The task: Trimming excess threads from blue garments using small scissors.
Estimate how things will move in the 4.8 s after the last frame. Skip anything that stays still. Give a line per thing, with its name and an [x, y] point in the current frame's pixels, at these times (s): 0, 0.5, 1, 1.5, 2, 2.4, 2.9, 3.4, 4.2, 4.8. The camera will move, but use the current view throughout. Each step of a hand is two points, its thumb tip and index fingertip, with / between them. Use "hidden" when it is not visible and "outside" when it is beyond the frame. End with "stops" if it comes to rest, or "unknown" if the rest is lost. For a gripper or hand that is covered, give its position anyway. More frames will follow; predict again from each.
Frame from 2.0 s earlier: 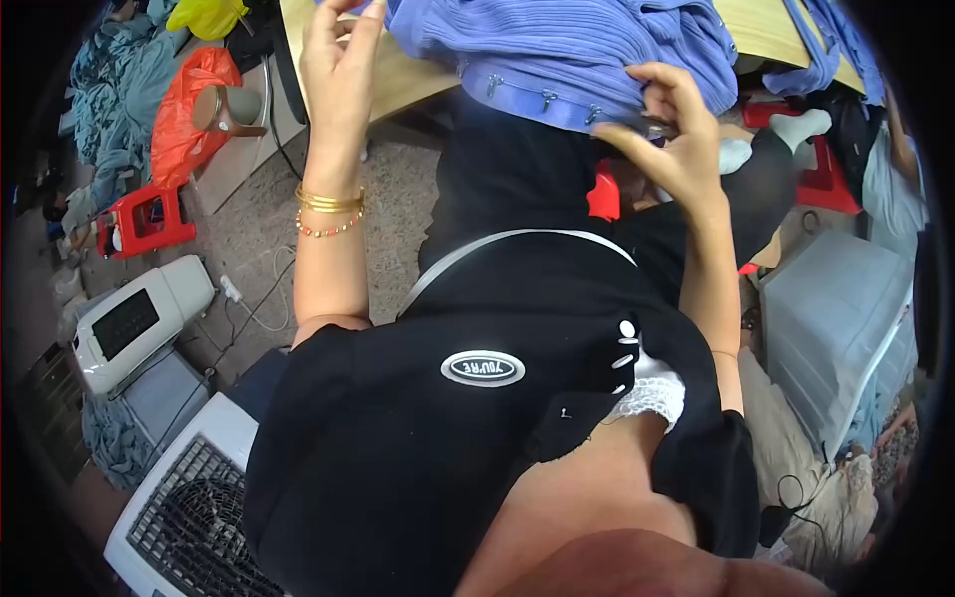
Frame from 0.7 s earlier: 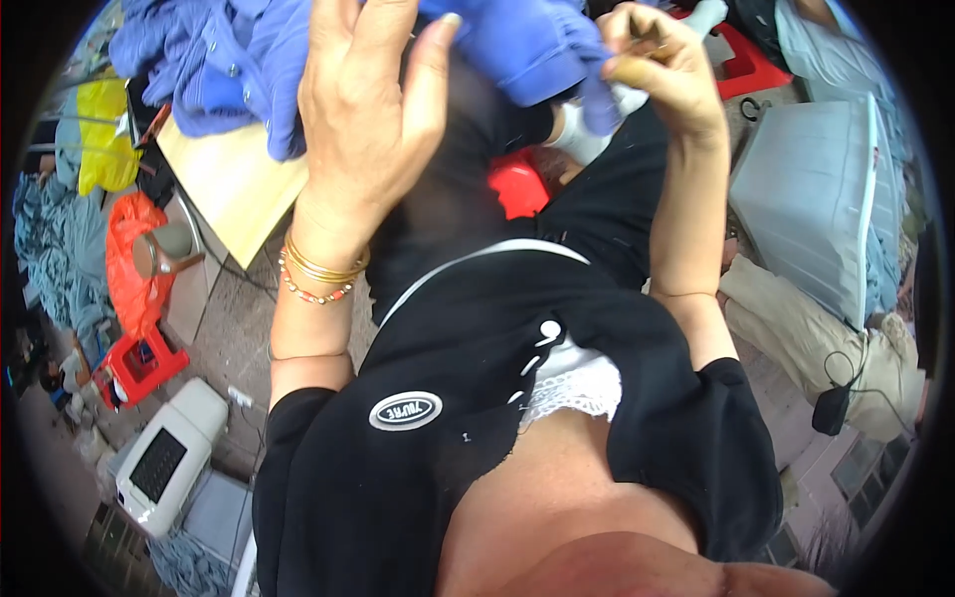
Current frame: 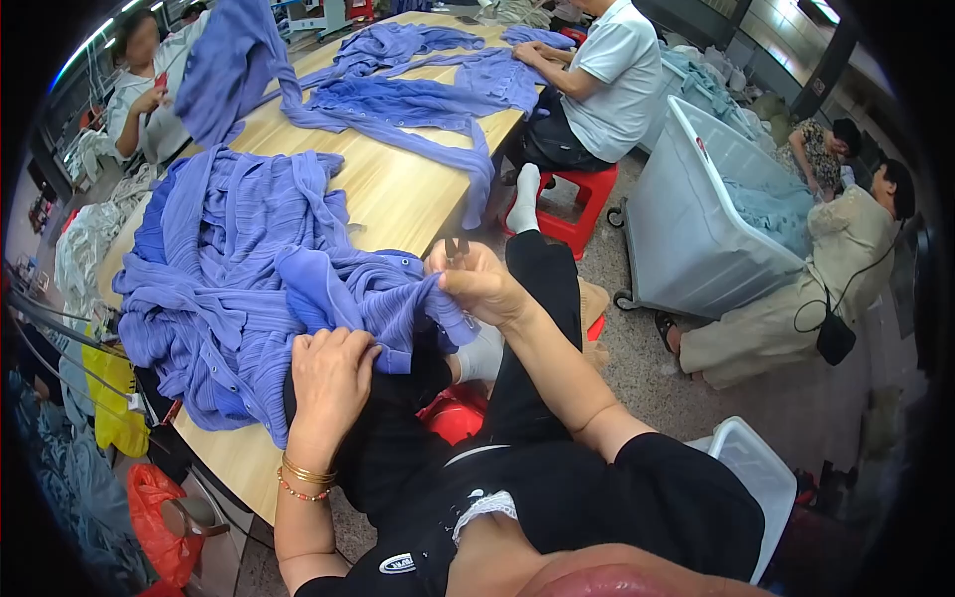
blue ribbed garment with metal hooks: [358, 291] [340, 329] [344, 345] [331, 355] [307, 377] [303, 382] [294, 390] [291, 390] [310, 386] [296, 383]
small thread snips: [455, 254] [456, 223] [447, 249] [394, 305] [348, 362] [327, 376] [310, 399] [303, 404] [370, 344] [335, 383]
left hand: [373, 350]/[368, 342] [236, 407]/[238, 390] [268, 417]/[269, 396] [305, 413]/[285, 402] [305, 408]/[291, 403] [298, 410]/[294, 409] [293, 412]/[288, 411] [293, 412]/[287, 412] [280, 419]/[253, 405] [305, 407]/[297, 404]
right hand: [435, 281]/[434, 272] [436, 248]/[433, 232] [441, 275]/[438, 265] [391, 320]/[372, 291] [360, 377]/[332, 356] [343, 388]/[308, 371] [322, 407]/[298, 384] [313, 408]/[297, 391] [376, 358]/[355, 336] [347, 393]/[320, 365]

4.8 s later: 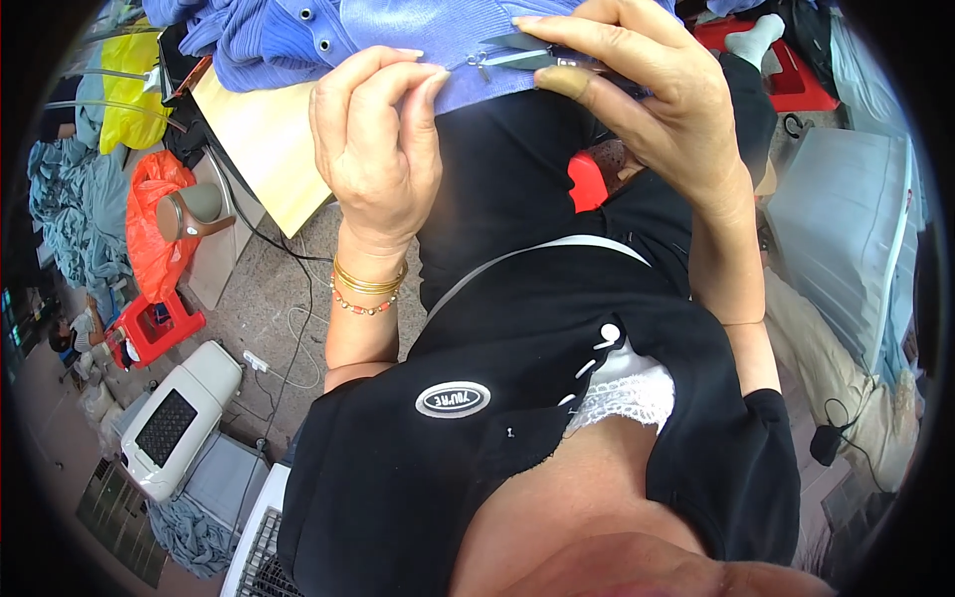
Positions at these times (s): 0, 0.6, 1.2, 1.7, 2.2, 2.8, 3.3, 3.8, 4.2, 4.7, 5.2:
blue ribbed garment with metal hooks: [440, 30] [432, 20] [435, 14] [433, 25] [461, 63] [466, 64] [440, 62] [450, 56] [471, 37] [470, 29] [465, 26]
small thread snips: [543, 57] [537, 56] [528, 53] [530, 45] [591, 64] [563, 89] [519, 95] [504, 98] [630, 72] [597, 95] [583, 96]
left hand: [434, 74]/[425, 64] [463, 79]/[440, 38] [455, 58]/[440, 47] [423, 52]/[411, 46] [375, 70]/[359, 55] [440, 110]/[440, 79] [436, 107]/[421, 98] [452, 111]/[435, 100] [484, 93]/[496, 65] [482, 89]/[474, 80] [489, 93]/[491, 79]
right hand: [552, 85]/[533, 14] [546, 78]/[533, 16] [543, 78]/[528, 16] [539, 60]/[530, 16] [580, 91]/[574, 36] [562, 116]/[553, 49] [539, 119]/[519, 61] [512, 91]/[510, 61] [616, 97]/[624, 36] [592, 121]/[596, 59] [591, 118]/[592, 64]

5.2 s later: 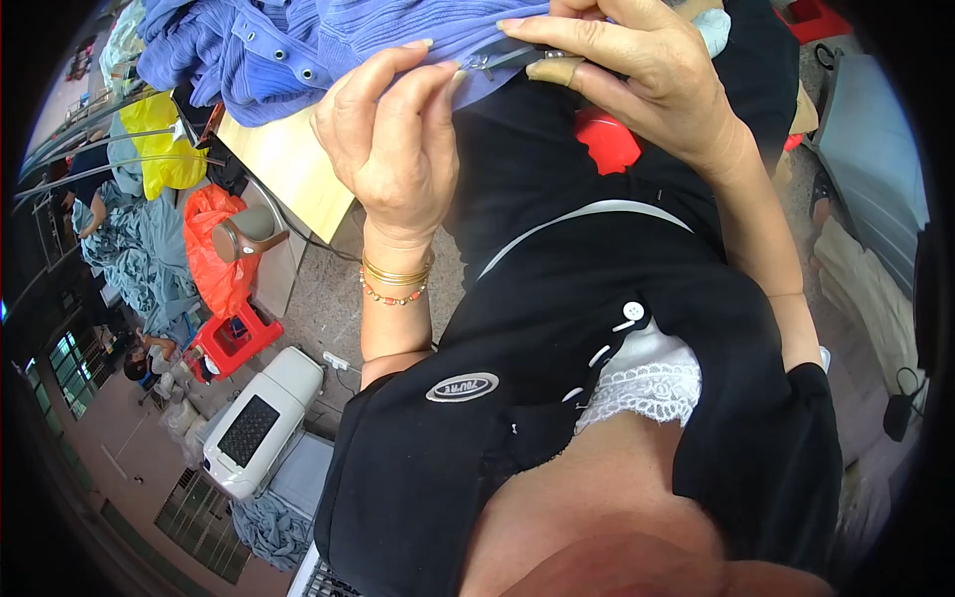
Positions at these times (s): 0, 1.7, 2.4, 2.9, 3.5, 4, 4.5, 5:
blue ribbed garment with metal hooks: [410, 24] [448, 38] [419, 42] [392, 58] [426, 36] [426, 36] [418, 32] [397, 38]
small thread snips: [530, 54] hidden [474, 13] [417, 84] [517, 13] outside [540, 12] [525, 18]
left hand: [455, 77]/[444, 65] [318, 139]/[311, 128] [412, 92]/[387, 81] [377, 105]/[372, 98] [409, 105]/[372, 93] [436, 93]/[426, 57] [444, 82]/[427, 59] [440, 75]/[430, 59]
right hand: [550, 73]/[523, 19] outside [492, 50]/outside [454, 93]/[404, 52] outside outside [543, 49]/outside unknown

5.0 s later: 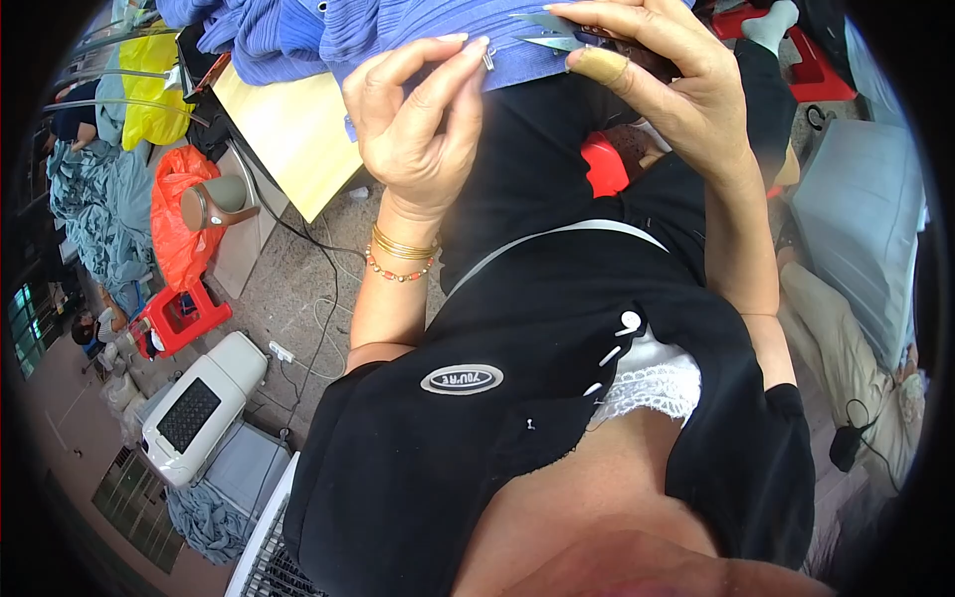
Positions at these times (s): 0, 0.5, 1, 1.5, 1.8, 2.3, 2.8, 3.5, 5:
blue ribbed garment with metal hooks: [448, 21] [440, 9] [429, 2] outside outside outside outside outside outside
small thread snips: [595, 36] [580, 38] [537, 52] [614, 2] [620, 16] [631, 39] [640, 63] hidden hidden
left hand: [481, 68]/[483, 49] [474, 59]/[470, 50] [453, 52]/[442, 49] [445, 62]/[431, 54] [537, 64]/[504, 16] [538, 39]/[529, 31] [508, 14]/[505, 10] [542, 39]/outside [518, 66]/[529, 23]

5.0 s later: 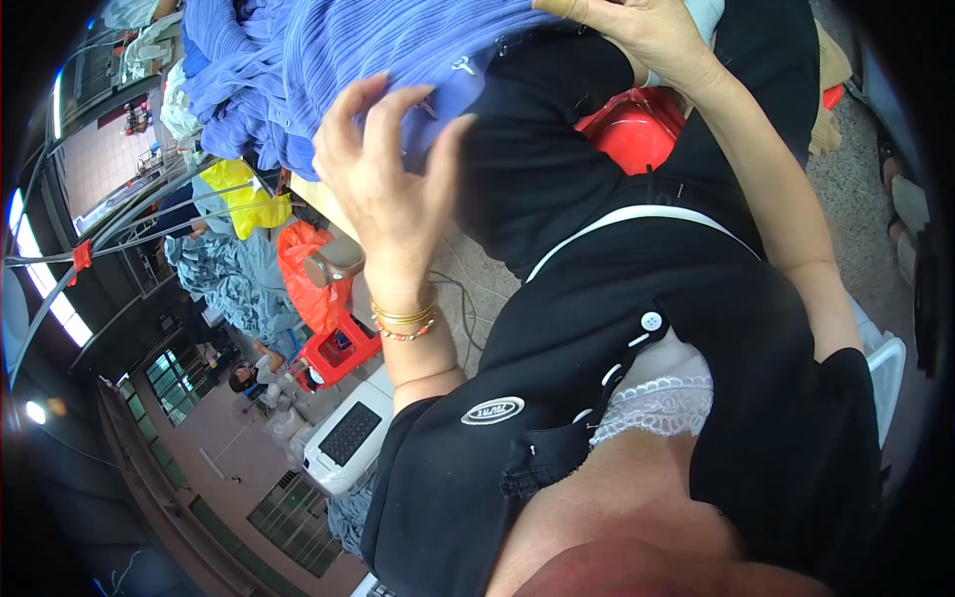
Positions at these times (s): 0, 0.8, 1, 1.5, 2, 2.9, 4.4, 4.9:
blue ribbed garment with metal hooks: [388, 39] [420, 80] [410, 87] [424, 75] [385, 105] [375, 118] [413, 83] [420, 90]
small thread snips: hidden outside outside outside [422, 72] [375, 80] [574, 20] outside
left hand: [444, 123]/[416, 96] [388, 203]/[367, 179] [373, 183]/[347, 164] [366, 157]/[365, 142] [377, 146]/[371, 141] [379, 153]/[356, 139] [422, 149]/[378, 145] [382, 172]/[359, 166]
right hand: [536, 8]/outside outside outside outside [446, 91]/[382, 66] [388, 94]/[352, 68] [550, 61]/[528, 23] [539, 27]/[523, 16]

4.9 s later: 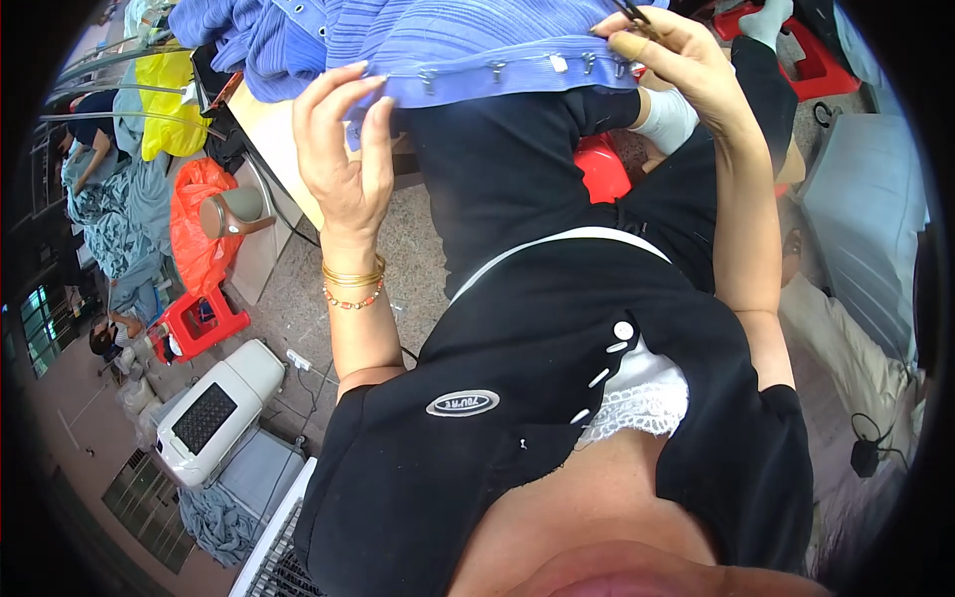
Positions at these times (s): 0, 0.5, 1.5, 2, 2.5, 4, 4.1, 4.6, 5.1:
blue ribbed garment with metal hooks: [477, 37] [493, 37] [517, 35] [527, 28] [536, 22] [484, 58] [465, 67] [476, 60] [455, 47]
small thread snips: [636, 18] [650, 65] [624, 45] [658, 82] [616, 95] hidden hidden hidden [540, 79]
left hand: [389, 99]/[374, 79] [475, 84]/[474, 62] [506, 81]/[493, 64] [511, 83]/[527, 67] [545, 85]/[550, 70] [380, 48]/[349, 31] [379, 72]/[342, 43] [434, 96]/[435, 79] [431, 90]/[423, 79]
right hand: [616, 47]/[601, 30] [613, 83]/[607, 25] [622, 62]/[610, 26] [644, 97]/[641, 44] [626, 114]/[613, 61] outside outside [600, 37]/outside [530, 93]/[533, 40]

